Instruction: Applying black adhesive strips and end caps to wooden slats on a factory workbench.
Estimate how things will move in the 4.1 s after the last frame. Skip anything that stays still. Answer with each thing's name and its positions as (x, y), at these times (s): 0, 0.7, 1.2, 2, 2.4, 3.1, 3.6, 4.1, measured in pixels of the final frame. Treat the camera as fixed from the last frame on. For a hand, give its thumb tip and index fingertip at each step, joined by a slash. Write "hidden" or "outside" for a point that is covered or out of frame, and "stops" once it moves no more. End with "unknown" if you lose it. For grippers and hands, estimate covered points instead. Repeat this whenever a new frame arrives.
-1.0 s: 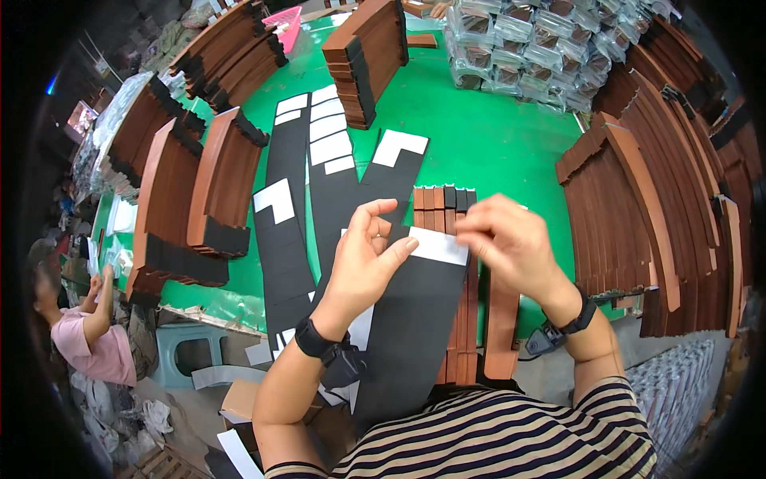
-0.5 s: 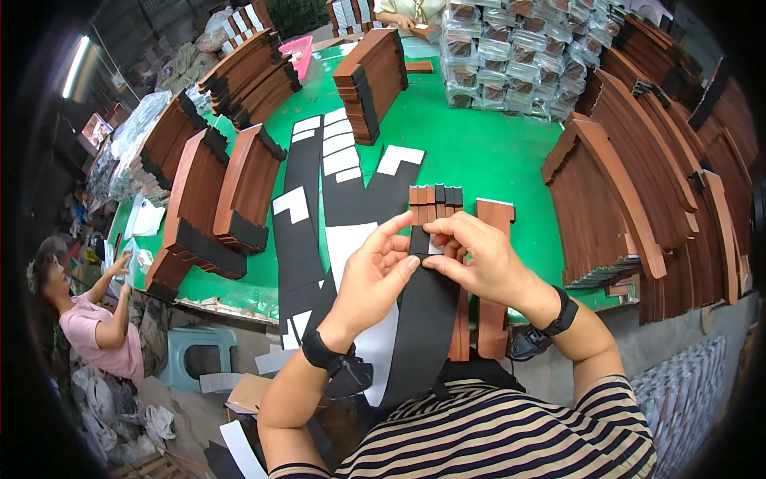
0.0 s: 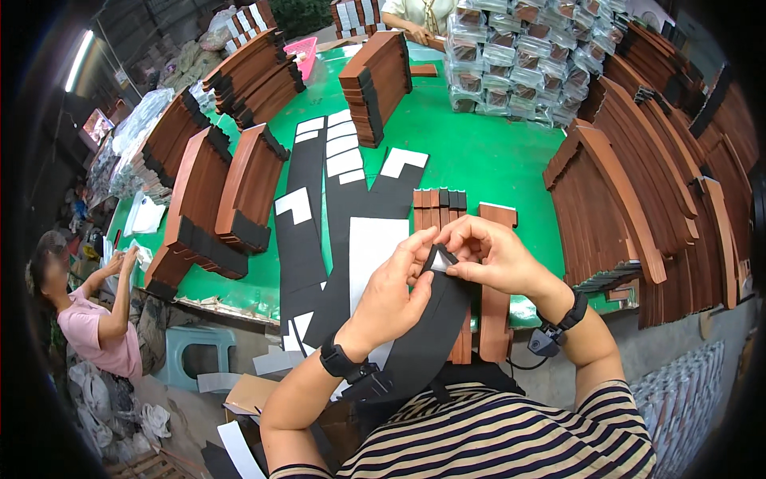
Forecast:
black adhesive pad sheet with white backing: (429, 327) (424, 324) (425, 322) (428, 324) (428, 326) (425, 326) (409, 298) (423, 320)
small black adhesive pad: (452, 249) (447, 204) (449, 206) (443, 202) (444, 204) (443, 202) (439, 199) (435, 195)
left hand: (427, 275)/(431, 226) (444, 276)/(441, 240) (439, 279)/(437, 256) (439, 280)/(438, 255) (440, 282)/(439, 257) (437, 281)/(439, 254) (396, 230)/(385, 190) (431, 270)/(430, 252)
right hand: (449, 271)/(452, 250) (443, 217)/(444, 196) (444, 217)/(443, 199) (445, 215)/(446, 202) (447, 219)/(445, 205) (447, 215)/(441, 201) (437, 237)/(432, 192) (437, 262)/(433, 232)

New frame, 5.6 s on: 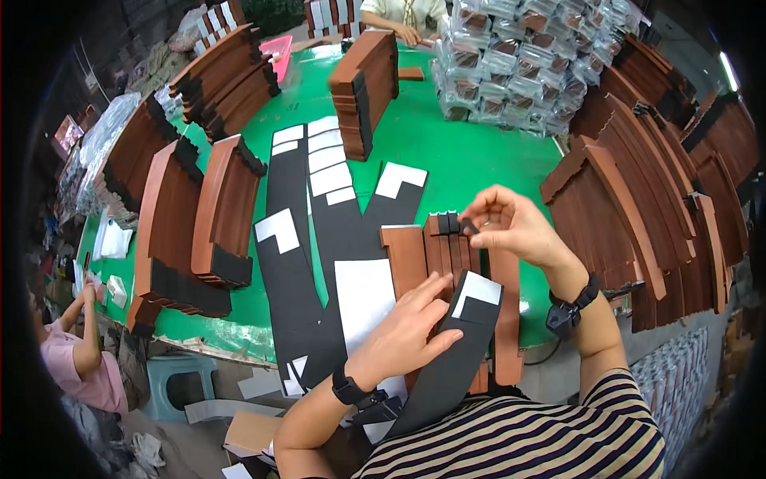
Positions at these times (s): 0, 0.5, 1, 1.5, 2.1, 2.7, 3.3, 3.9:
black adhesive pad sheet with white backing: (452, 357) (456, 361) (462, 356) (466, 355) (466, 354) (465, 352) (460, 355) (424, 329)
small black adhesive pad: (468, 226) (444, 228) (441, 230) (441, 231) (439, 228) (437, 231) (435, 233) hidden
left hand: (458, 335)/(442, 317) (459, 338)/(439, 318) (460, 339)/(442, 322) (463, 339)/(444, 322) (463, 339)/(444, 322) (463, 337)/(444, 320) (460, 332)/(441, 313) (423, 286)/(418, 286)
right hand: (473, 241)/(474, 217) (439, 238)/(440, 221) (438, 246)/(438, 223) (443, 245)/(443, 231) (442, 245)/(445, 232) unknown

